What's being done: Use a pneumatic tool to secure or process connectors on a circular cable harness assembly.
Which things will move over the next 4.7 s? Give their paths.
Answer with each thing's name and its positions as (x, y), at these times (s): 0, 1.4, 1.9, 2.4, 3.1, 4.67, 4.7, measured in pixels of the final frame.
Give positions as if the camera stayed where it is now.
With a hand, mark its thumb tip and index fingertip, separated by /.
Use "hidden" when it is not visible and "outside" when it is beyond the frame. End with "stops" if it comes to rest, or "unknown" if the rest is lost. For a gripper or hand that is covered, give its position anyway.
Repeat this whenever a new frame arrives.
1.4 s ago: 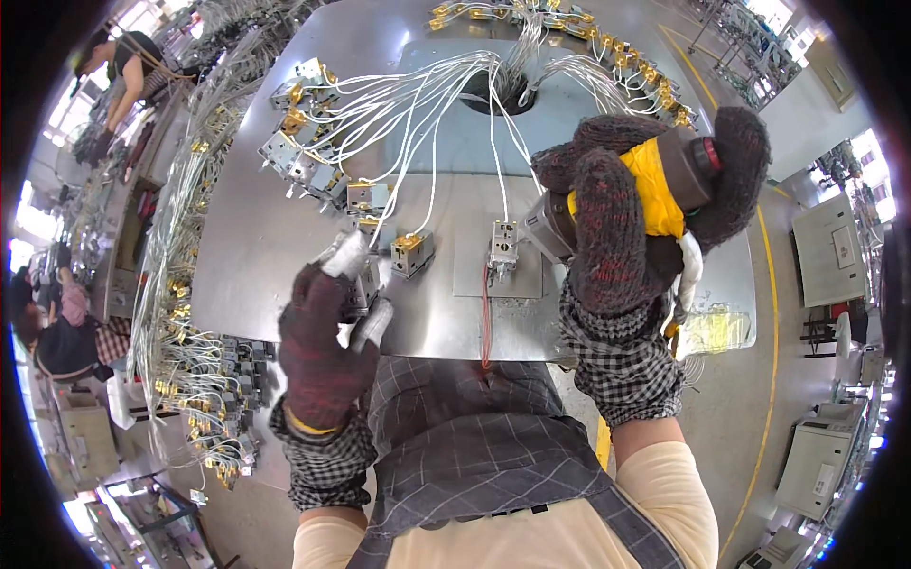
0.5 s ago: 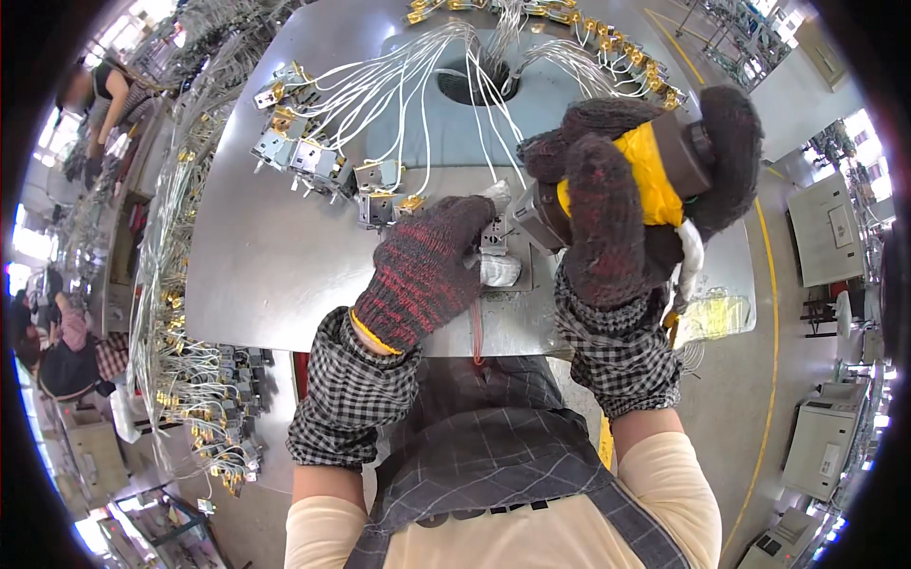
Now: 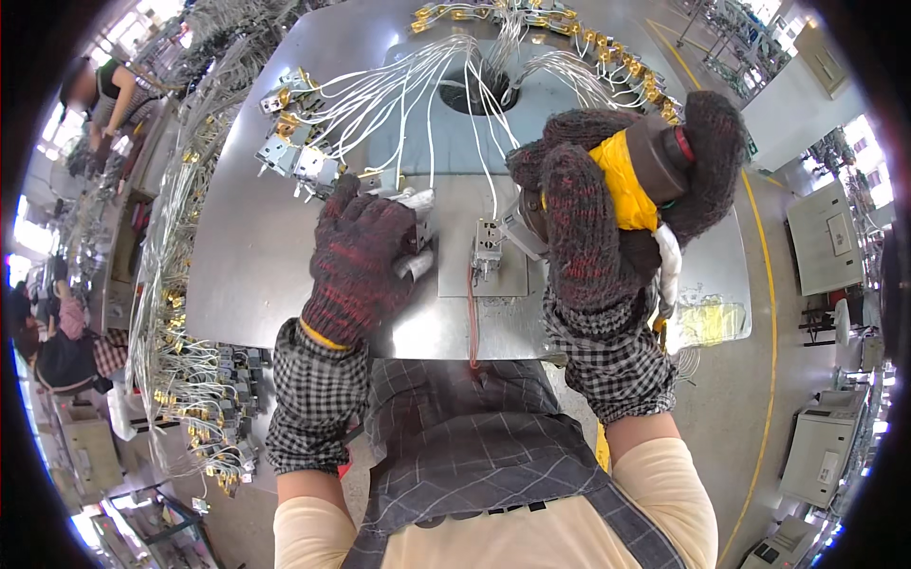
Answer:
pneumatic screwdriver with yellow tape: (609, 182) (604, 183) (614, 188) (602, 177) (629, 181) (601, 189) (602, 189)
metal thermostat with white lead: (417, 225) (496, 244) (496, 240) (490, 241) hidden hidden hidden
metal thermostat with white lead: hidden (373, 241) (373, 241) (433, 261) (488, 245) hidden hidden
left hand: (426, 253)/(423, 198) (494, 278)/(489, 210) (488, 280)/(491, 223) (443, 278)/(427, 216) (493, 275)/(488, 212) (407, 225)/(416, 180) (401, 230)/(412, 183)
right hand: (543, 198)/(695, 94) (551, 172)/(684, 90) (585, 156)/(719, 94) (548, 158)/(678, 75) (631, 164)/(729, 94) (549, 159)/(684, 88) (551, 160)/(688, 89)

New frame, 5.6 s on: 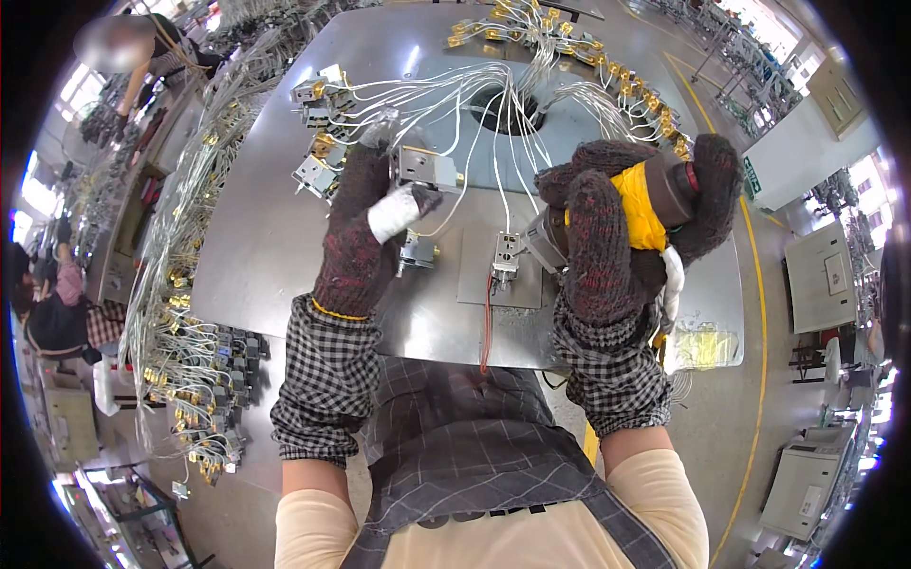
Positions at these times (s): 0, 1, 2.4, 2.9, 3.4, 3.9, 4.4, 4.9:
pneumatic screwdriver with yellow tape: (621, 211) (634, 211) (633, 211) (635, 212) (633, 210) (640, 202) (667, 205) (633, 203)
metal thermostat with white lead: (424, 169) (554, 282) stops
metal thermostat with white lead: hidden hidden hidden hidden (439, 184) (428, 203) (499, 242) (518, 254)
left hand: (416, 183)/(421, 132) (494, 286)/(495, 231) (432, 211)/(412, 149) (448, 262)/(465, 229) (438, 209)/(414, 152) (462, 230)/(437, 149) (521, 284)/(497, 218) (533, 296)/(511, 226)
right hand: (590, 190)/(701, 129) (591, 185)/(709, 139) (578, 188)/(697, 135) (597, 185)/(713, 140) (603, 190)/(708, 145) (604, 184)/(704, 129) (690, 185)/(746, 149) (624, 178)/(727, 132)

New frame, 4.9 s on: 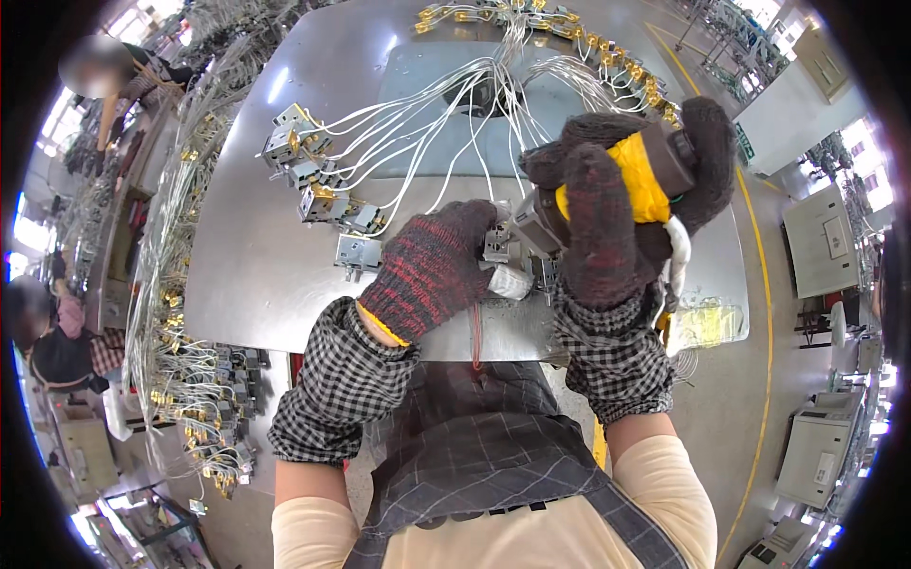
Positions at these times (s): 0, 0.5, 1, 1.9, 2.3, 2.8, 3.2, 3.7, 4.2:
pneumatic screwdriver with yellow tape: (615, 185) (620, 196) (620, 196) (623, 191) (635, 185) (643, 188) (620, 171) (546, 145) (625, 186)
metal thermostat with white lead: (500, 245) (495, 246) (495, 246) (495, 246) (495, 246) (528, 240) (530, 242) hidden hidden
metal thermostat with white lead: (357, 253) (357, 253) (388, 240) (429, 269) (448, 282) (487, 236) (483, 243) (480, 238) (495, 244)
left hand: (521, 286)/(492, 215) (475, 286)/(477, 211) (419, 301)/(431, 255) (413, 250)/(415, 229) (463, 315)/(468, 242) (492, 260)/(482, 209) (490, 268)/(478, 218) (494, 259)/(478, 210) (510, 272)/(489, 220)
right hand: (601, 158)/(716, 99) (577, 166)/(716, 116) (577, 168)/(715, 118) (588, 154)/(715, 107) (669, 154)/(731, 103) (706, 160)/(717, 97) (592, 153)/(664, 92) (527, 139)/(574, 70) (620, 157)/(710, 98)

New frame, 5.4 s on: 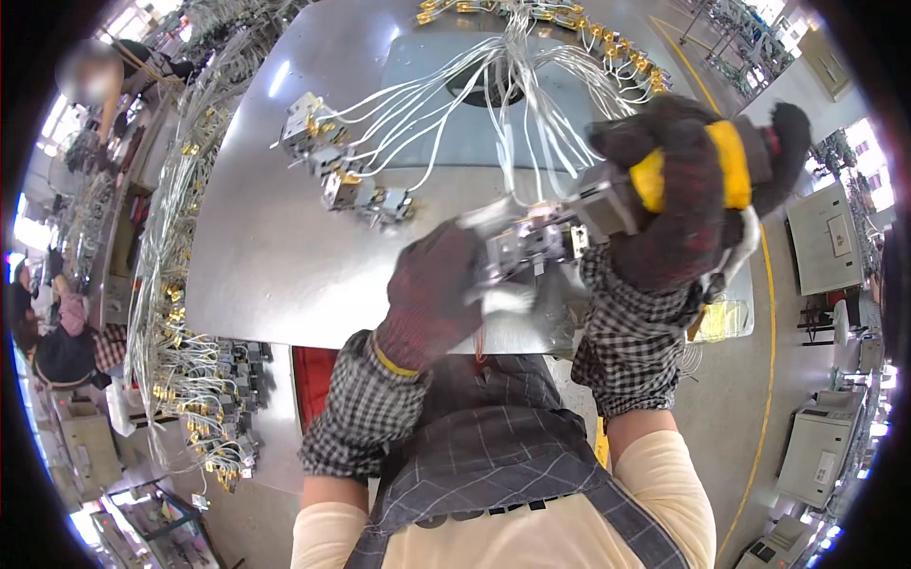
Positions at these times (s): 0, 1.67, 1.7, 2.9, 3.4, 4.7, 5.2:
pneumatic screwdriver with yellow tape: (680, 174) (626, 189) (631, 186) (648, 211) (652, 167) (673, 174) (617, 175)
metal thermostat with white lead: (505, 253) (491, 240) (491, 240) hidden hidden hidden hidden
metal thermostat with white lead: (391, 206) (440, 243) (438, 242) (432, 257) (494, 231) (551, 251) hidden
metal thermostat with white lead: hidden hidden hidden hidden (397, 217) (507, 234) (497, 238)
left hand: (494, 292)/(480, 234) (460, 266)/(447, 194) (468, 269)/(454, 195) (448, 289)/(441, 229) (506, 262)/(490, 205) (509, 270)/(495, 202) (501, 263)/(493, 206)
right hand: (685, 142)/(770, 104) (615, 158)/(709, 104) (636, 159)/(722, 107) (628, 202)/(650, 152) (650, 128)/(728, 77) (676, 131)/(767, 95) (568, 161)/(683, 83)

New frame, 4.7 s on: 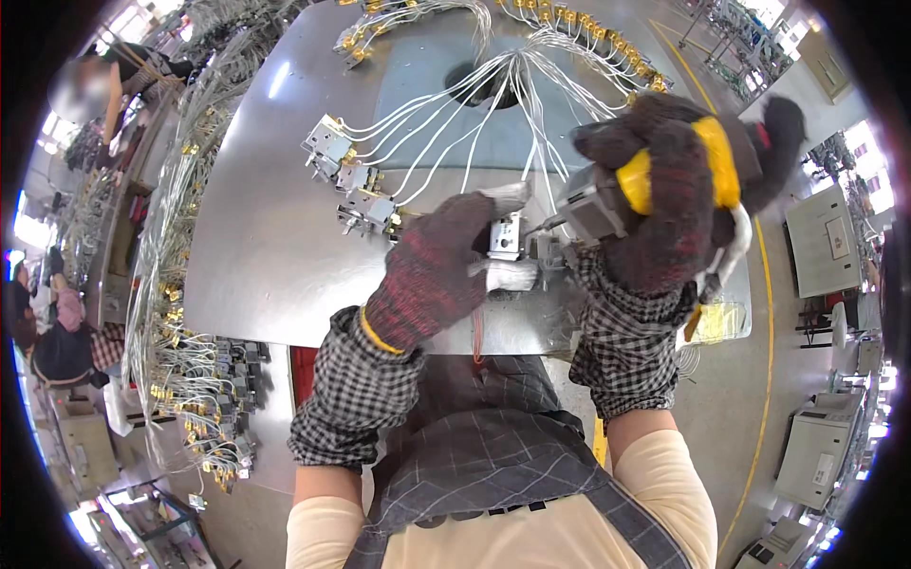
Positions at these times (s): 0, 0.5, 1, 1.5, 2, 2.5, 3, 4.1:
pneumatic screwdriver with yellow tape: (669, 176) (612, 177) (611, 180) (627, 197) (618, 208) (662, 183) (672, 186) (614, 199)
metal thermostat with white lead: (504, 236) (495, 240) (490, 243) (490, 243) (490, 243) (554, 253) (562, 251) hidden
metal thermostat with white lead: (367, 211) (367, 211) (421, 235) (421, 243) (421, 243) (520, 251) (537, 256) hidden
metal thermostat with white lead: hidden hidden hidden (369, 221) (401, 229) (481, 243) (497, 229) (484, 246)
metal thermostat with white lead: hidden hidden hidden hidden hidden (381, 211) (381, 211) (430, 241)
left hand: (506, 273)/(492, 204) (498, 265)/(491, 209) (466, 258)/(425, 172) (359, 203)/(341, 177) (416, 243)/(401, 183) (491, 286)/(465, 208) (512, 258)/(488, 200) (463, 266)/(446, 228)
right hand: (671, 133)/(764, 96) (564, 163)/(679, 85) (576, 149)/(697, 86) (648, 200)/(699, 105) (617, 194)/(717, 106) (653, 161)/(766, 123) (717, 156)/(787, 128) (591, 175)/(708, 101)

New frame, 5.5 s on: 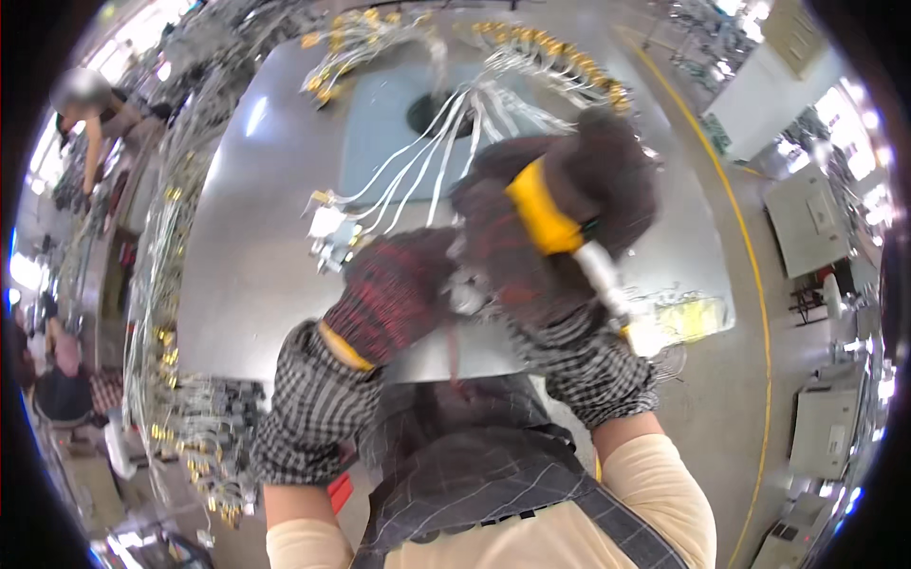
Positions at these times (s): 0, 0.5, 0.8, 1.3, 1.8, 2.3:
pneumatic screwdriver with yellow tape: (548, 206) (503, 211) (544, 201) (544, 211) (561, 199) (600, 188)
metal thermostat with white lead: (467, 292) (454, 278) (447, 270) (447, 270) (447, 270) (489, 272)
metal thermostat with white lead: hidden hidden (407, 283) (367, 272) (397, 274) (441, 262)
left hand: (456, 301)/(451, 242) (447, 310)/(414, 245) (408, 314)/(400, 271) (400, 290)/(390, 246) (421, 288)/(388, 231) (451, 288)/(441, 217)
right hand: (483, 207)/(547, 102) (437, 225)/(464, 144) (449, 205)/(499, 109) (482, 202)/(591, 97) (530, 177)/(641, 95) (605, 150)/(702, 102)

